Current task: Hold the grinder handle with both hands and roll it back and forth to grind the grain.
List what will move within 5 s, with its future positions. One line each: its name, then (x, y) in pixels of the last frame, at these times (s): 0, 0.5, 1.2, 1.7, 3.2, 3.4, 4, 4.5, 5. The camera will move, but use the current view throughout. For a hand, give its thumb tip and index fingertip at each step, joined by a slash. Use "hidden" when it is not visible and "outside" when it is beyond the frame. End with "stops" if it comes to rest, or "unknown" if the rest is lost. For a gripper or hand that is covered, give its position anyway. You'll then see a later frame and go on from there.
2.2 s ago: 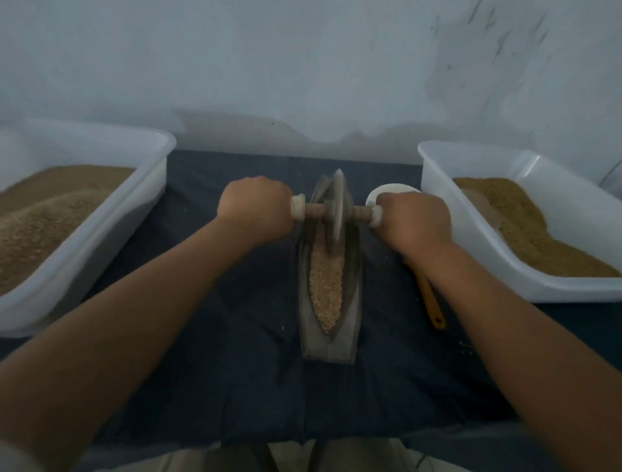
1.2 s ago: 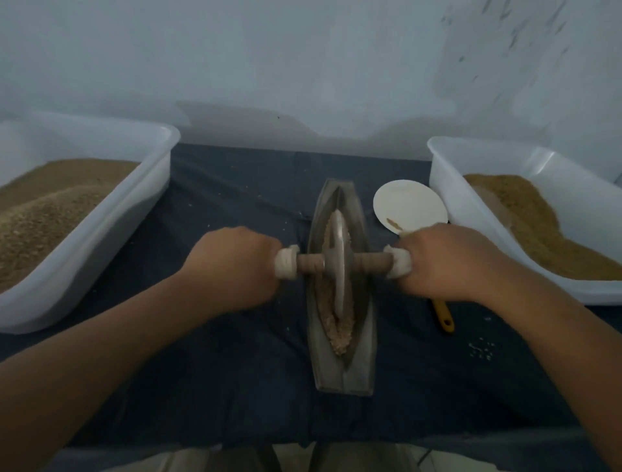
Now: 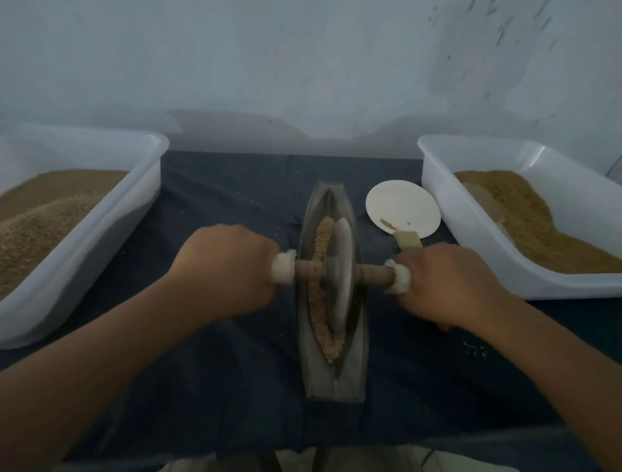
metal grinding wheel with wooden handles: (339, 272) (337, 275) (333, 251) (332, 275) (330, 219) (329, 279) (334, 277) (328, 258) (324, 226)
left hand: (264, 277)/(245, 275) (264, 277)/(244, 274) (270, 254)/(252, 253) (260, 276)/(240, 274) (280, 219)/(264, 223) (260, 270)/(238, 281) (256, 271)/(245, 272) (265, 261)/(248, 261) (272, 232)/(257, 236)
right hand: (391, 282)/(408, 290) (388, 277)/(411, 290) (380, 246)/(401, 266) (383, 272)/(407, 285) (375, 210)/(390, 230) (387, 281)/(408, 288) (385, 283)/(407, 293) (376, 250)/(397, 270) (377, 221)/(388, 235)

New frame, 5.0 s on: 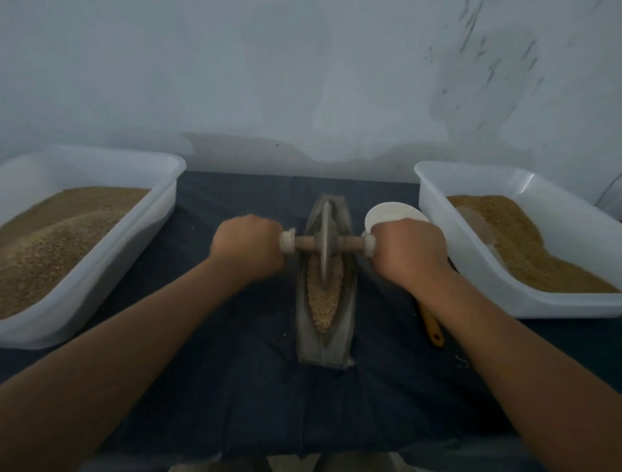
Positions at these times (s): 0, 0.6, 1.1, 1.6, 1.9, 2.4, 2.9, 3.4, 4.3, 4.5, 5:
metal grinding wheel with wooden handles: (326, 243) (329, 252) (336, 233) (330, 227) (327, 280) (330, 287) (331, 274) (329, 251) (332, 244) (340, 236) (334, 225)
left hand: (278, 248)/(264, 251) (276, 255)/(260, 257) (292, 229)/(276, 232) (291, 230)/(275, 230) (262, 289)/(249, 283) (263, 295)/(249, 288) (271, 280)/(256, 277) (278, 255)/(264, 259) (285, 244)/(266, 248) (293, 233)/(281, 233) (295, 228)/(279, 226)
right hand: (376, 240)/(385, 253) (368, 242)/(384, 262) (370, 229)/(380, 245) (367, 221)/(378, 237) (374, 283)/(394, 290) (376, 287)/(396, 295) (373, 267)/(394, 284) (367, 241)/(384, 256) (369, 243)/(384, 250) (371, 232)/(385, 249) (367, 222)/(377, 236)

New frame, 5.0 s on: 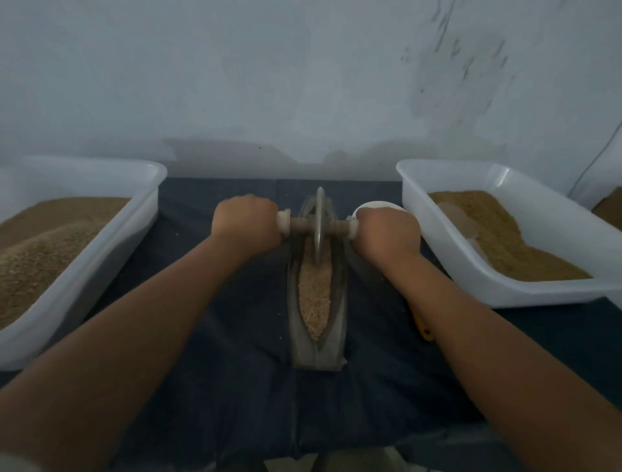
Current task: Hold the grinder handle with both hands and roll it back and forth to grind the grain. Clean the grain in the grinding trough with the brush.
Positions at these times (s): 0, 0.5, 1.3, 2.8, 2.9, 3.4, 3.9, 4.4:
metal grinding wheel with wooden handles: (320, 226) (317, 234) (317, 257) (288, 249) (282, 243) (269, 233) (277, 232) (282, 236)
orange-handled brush: (421, 323) (421, 323) (421, 323) (402, 258) (395, 234) (333, 228) (338, 234) (330, 271)
left hand: (281, 231)/(265, 230) (271, 240)/(257, 242) (267, 259)/(250, 264) (255, 276)/(252, 279) (253, 276)/(250, 278) (244, 272)/(244, 270) (248, 272)/(249, 269) (249, 271)/(248, 276)
right hand: (353, 222)/(363, 235) (351, 227)/(365, 241) (353, 255)/(367, 267) (410, 251)/(389, 248) (387, 240)/(381, 234) (333, 209)/(337, 231) (339, 210)/(345, 236) (326, 235)/(339, 270)

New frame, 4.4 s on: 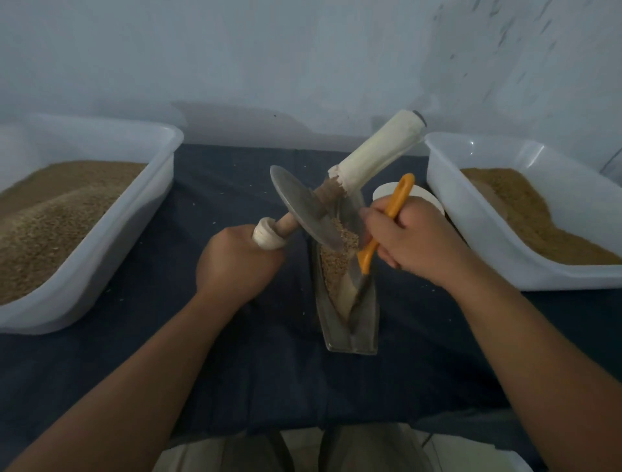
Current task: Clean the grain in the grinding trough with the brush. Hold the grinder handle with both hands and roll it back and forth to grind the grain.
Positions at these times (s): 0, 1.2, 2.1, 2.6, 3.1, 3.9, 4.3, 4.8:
metal grinding wheel with wooden handles: (309, 208) (313, 211) (334, 238) (349, 246) (344, 253) (351, 227) (355, 261) (357, 248)
orange-handled brush: (372, 245) (406, 241) (441, 229) stops
left hand: (275, 243)/(272, 249) (278, 248)/(274, 244) (288, 240)/(266, 262) (278, 247)/(273, 249) (284, 260)/(269, 255) (297, 233)/(282, 230) (289, 257)/(272, 256) (291, 249)/(278, 246)
right hand: (361, 208)/(373, 246) (409, 195)/(403, 233) (392, 259)/(393, 192) (388, 258)/(400, 257) (389, 264)/(404, 270) (381, 224)/(398, 239) (406, 287)/(416, 285) (400, 274)/(410, 279)

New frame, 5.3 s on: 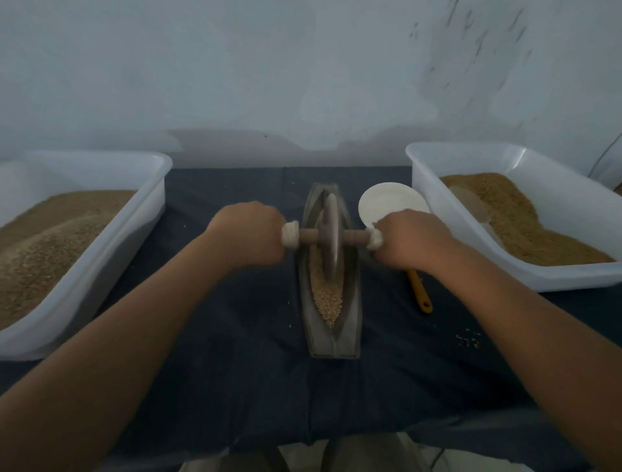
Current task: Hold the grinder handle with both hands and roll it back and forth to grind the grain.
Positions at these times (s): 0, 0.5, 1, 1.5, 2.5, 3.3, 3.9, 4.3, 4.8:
metal grinding wheel with wooden handles: (331, 236) (332, 215) (329, 212) (332, 227) (330, 271) (327, 215) (327, 214) (335, 250) (330, 267)
left hand: (283, 245)/(267, 243) (290, 222)/(275, 220) (293, 220)/(270, 218) (289, 234)/(269, 229) (267, 283)/(251, 280) (292, 225)/(269, 221) (289, 224)/(269, 222) (276, 256)/(259, 254) (267, 279)/(251, 277)
right hand: (373, 245)/(385, 252) (370, 223)/(380, 232) (371, 217)/(381, 228) (369, 233)/(385, 242) (386, 288)/(402, 290) (361, 216)/(379, 229) (368, 215)/(379, 228) (373, 263)/(388, 269) (379, 282)/(390, 285)

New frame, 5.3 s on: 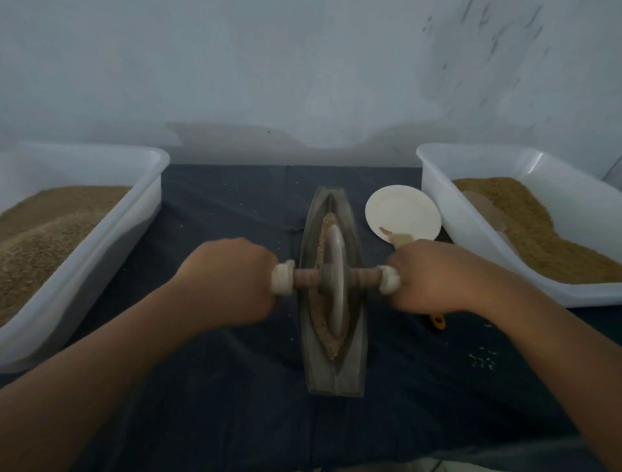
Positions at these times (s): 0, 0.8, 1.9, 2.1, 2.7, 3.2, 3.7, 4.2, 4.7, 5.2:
metal grinding wheel with wooden handles: (335, 278) (336, 219) (331, 229) (335, 239) (336, 246) (332, 230) (334, 215) (329, 217) (332, 232) (330, 260)
left hand: (268, 288)/(247, 285) (293, 225)/(274, 222) (287, 240)/(266, 239) (283, 253)/(267, 249) (283, 253)/(270, 249) (286, 241)/(271, 239) (295, 223)/(274, 219) (295, 225)/(272, 224) (286, 236)/(267, 234) (275, 267)/(253, 268)
right hand: (389, 295)/(406, 300) (372, 224)/(387, 237) (371, 233)/(386, 244) (376, 248)/(389, 256) (376, 251)/(392, 263) (371, 227)/(386, 242) (368, 218)/(382, 230) (366, 221)/(380, 233) (369, 243)/(384, 253) (373, 261)/(394, 270)

